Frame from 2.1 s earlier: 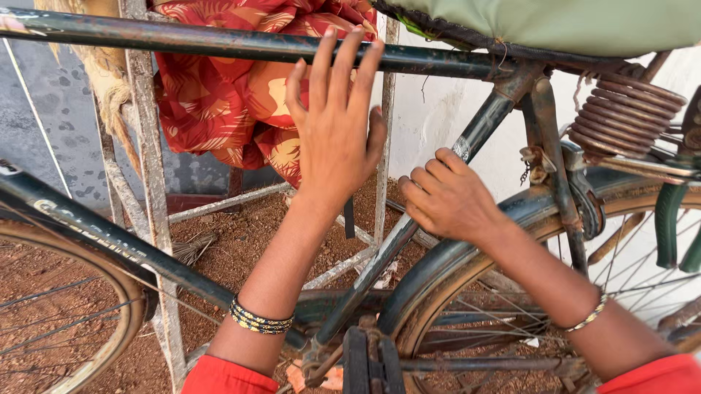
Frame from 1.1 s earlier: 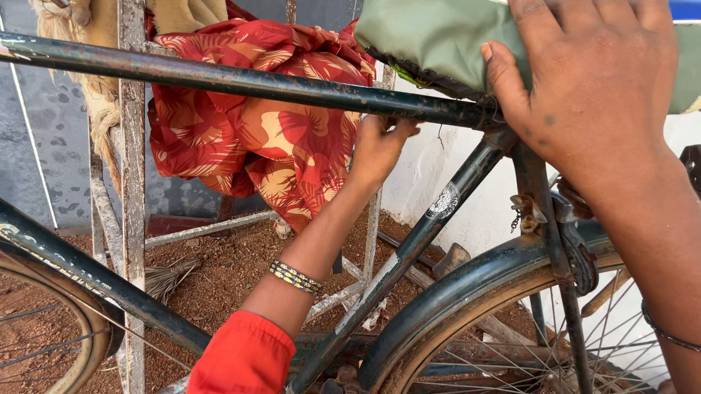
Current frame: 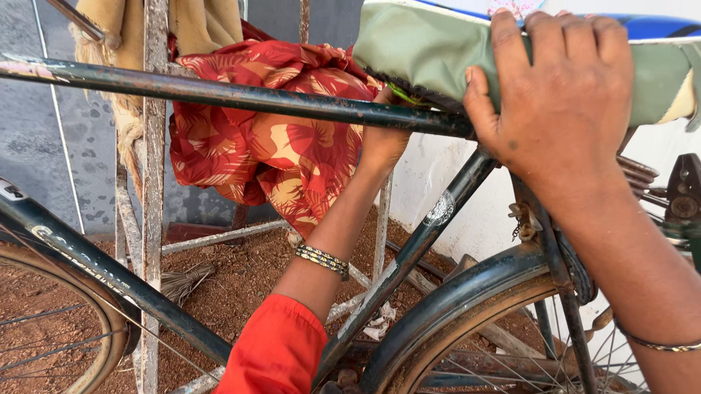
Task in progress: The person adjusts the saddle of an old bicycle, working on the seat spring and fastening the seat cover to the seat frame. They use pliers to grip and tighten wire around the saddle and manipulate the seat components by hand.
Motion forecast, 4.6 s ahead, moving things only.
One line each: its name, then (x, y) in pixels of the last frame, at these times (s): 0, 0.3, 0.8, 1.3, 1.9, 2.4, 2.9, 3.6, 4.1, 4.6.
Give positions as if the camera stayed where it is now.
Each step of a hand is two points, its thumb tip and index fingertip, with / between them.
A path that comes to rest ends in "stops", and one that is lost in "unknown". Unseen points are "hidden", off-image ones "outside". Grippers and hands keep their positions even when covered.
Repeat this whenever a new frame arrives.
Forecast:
left hand: (420, 106)/(416, 90) (413, 107)/(412, 99) (400, 93)/(403, 100) (417, 109)/(415, 99) (421, 116)/(422, 100) (425, 101)/(437, 97) (424, 119)/(424, 106) (430, 113)/(431, 107) (427, 111)/(428, 105) (431, 117)/(432, 106)
right hand: (499, 85)/(520, 35) (492, 87)/(516, 35) (489, 85)/(519, 37) (499, 88)/(523, 41) (499, 98)/(521, 54) stops

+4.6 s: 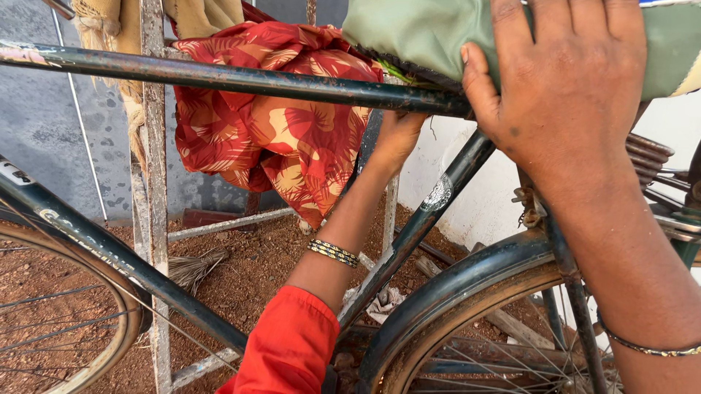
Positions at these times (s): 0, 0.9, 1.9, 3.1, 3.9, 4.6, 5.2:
green and blue saddle cover: (515, 39) (521, 40) (573, 70) (517, 49) (506, 34) hidden hidden
left hand: (433, 96)/(435, 85) (410, 90)/(413, 68) (428, 102)/(429, 82) (428, 86)/(440, 89) (432, 86)/(444, 83) (428, 84)/(441, 77) (432, 85)/(438, 83)
right hand: (500, 71)/(519, 18) (502, 78)/(522, 19) (436, 133)/(434, 113) (459, 124)/(437, 107) (495, 114)/(478, 105) (487, 110)/(491, 98) (476, 107)/(478, 94)

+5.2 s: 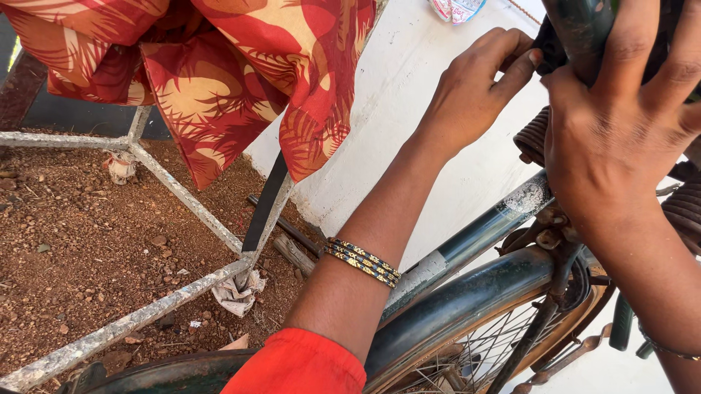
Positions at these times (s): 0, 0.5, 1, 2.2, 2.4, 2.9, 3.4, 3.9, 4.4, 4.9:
green and blue saddle cover: hidden hidden (645, 55) (659, 70) hidden hidden hidden (651, 38) (602, 64) (602, 69)
thin dark tie wire: hidden hidden hidden (496, 95) (515, 94) (536, 89) (535, 90) (518, 93) hidden hidden
left hand: (534, 59)/(527, 60) (536, 57)/(530, 43) (504, 63)/(505, 39) (497, 65)/(491, 60) (526, 53)/(525, 39) (523, 62)/(521, 55) (536, 51)/(528, 44) (502, 71)/(495, 61) (478, 80)/(482, 58) (465, 78)/(464, 64)
right hand: (580, 109)/(585, 95) (564, 117)/(559, 95) (566, 115)/(568, 119) (547, 136)/(555, 117) (549, 133)/(555, 114) (548, 115)/(546, 97) (550, 124)/(552, 117) (554, 117)/(568, 111) (533, 133)/(544, 116) (511, 84)/(521, 94)

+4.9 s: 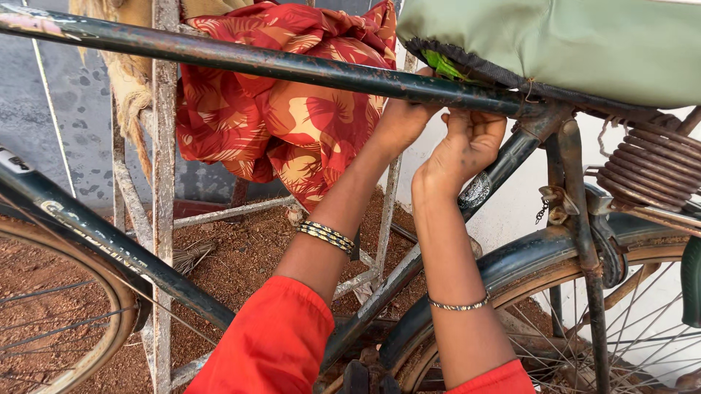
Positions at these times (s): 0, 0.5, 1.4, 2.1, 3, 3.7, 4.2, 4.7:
left hand: (446, 97)/(445, 87) (440, 91)/(439, 81) (438, 95)/(428, 84) (440, 93)/(432, 75) (435, 82)/(427, 79) (443, 94)/(432, 81) (440, 89)/(434, 80) (440, 84)/(436, 74)
right hand: (459, 99)/(476, 101) (459, 92)/(476, 96) (458, 89)/(467, 98) (463, 86)/(469, 90) (459, 91)/(463, 87) (458, 88)/(455, 92) (459, 88)/(458, 88) (456, 85)/(448, 108)

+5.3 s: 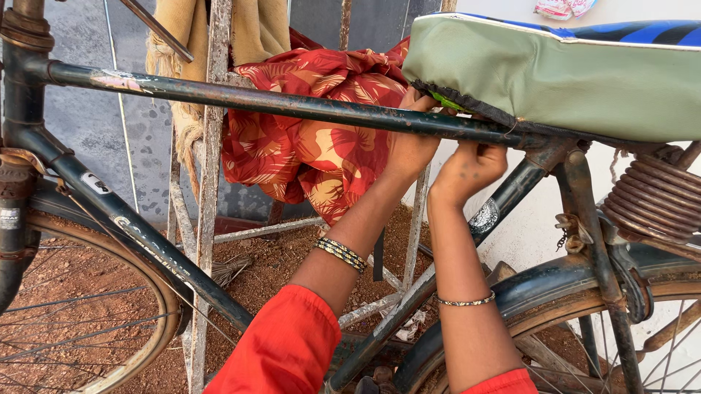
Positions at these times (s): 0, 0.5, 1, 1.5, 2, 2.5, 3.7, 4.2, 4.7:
green and blue saddle cover: (561, 77) (543, 78) (555, 80) (569, 73) (564, 74) (546, 77) (561, 71) (553, 73) (552, 90)
left hand: (451, 109)/(446, 100) (452, 116)/(443, 103) (459, 131)/(452, 110) (462, 108)/(453, 95) (466, 118)/(463, 104) (467, 110)/(467, 97) (463, 109)/(460, 96) (465, 114)/(464, 95) (455, 113)/(459, 112)
right hand: (474, 120)/(471, 122) (473, 124)/(475, 134) (459, 160)/(477, 137) (513, 135)/(514, 148) (502, 134)/(523, 149) (509, 137)/(529, 124) (510, 138)/(523, 132) (514, 147)/(522, 130) (498, 200)/(509, 164)

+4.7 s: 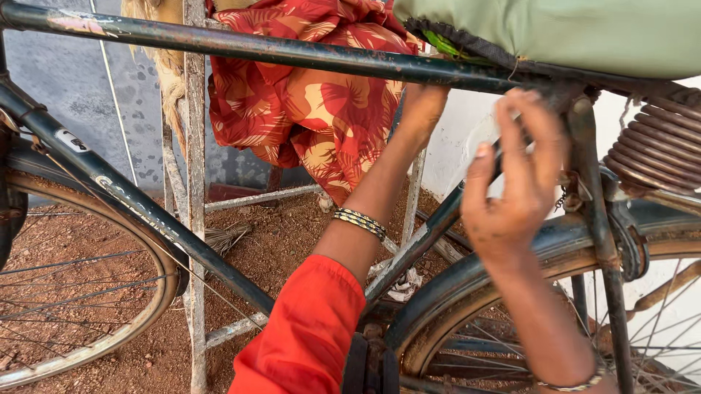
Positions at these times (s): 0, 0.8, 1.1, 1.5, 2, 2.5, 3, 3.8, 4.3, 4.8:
green and blue saddle cover: (559, 33) (568, 15) (590, 9) (606, 12) (602, 11) (592, 11) (585, 11) (581, 10) (576, 33) (576, 33)
left hand: (452, 62)/(457, 61) (451, 71)/(445, 55) (445, 70)/(440, 62) (456, 73)/(443, 55) (458, 77)/(444, 59) (446, 71)/(437, 61) (453, 75)/(446, 61) (464, 90)/(455, 80) (456, 93)/(458, 97) (466, 85)/(457, 78)
right hand: (489, 149)/(502, 107) (462, 76)/(478, 66) (458, 71)/(469, 64) (456, 73)/(464, 68) (461, 65)/(453, 59) (456, 56)/(452, 55) (460, 52)/(452, 44) (454, 92)/(451, 82) (469, 88)/(461, 102) (529, 74)/(537, 77)

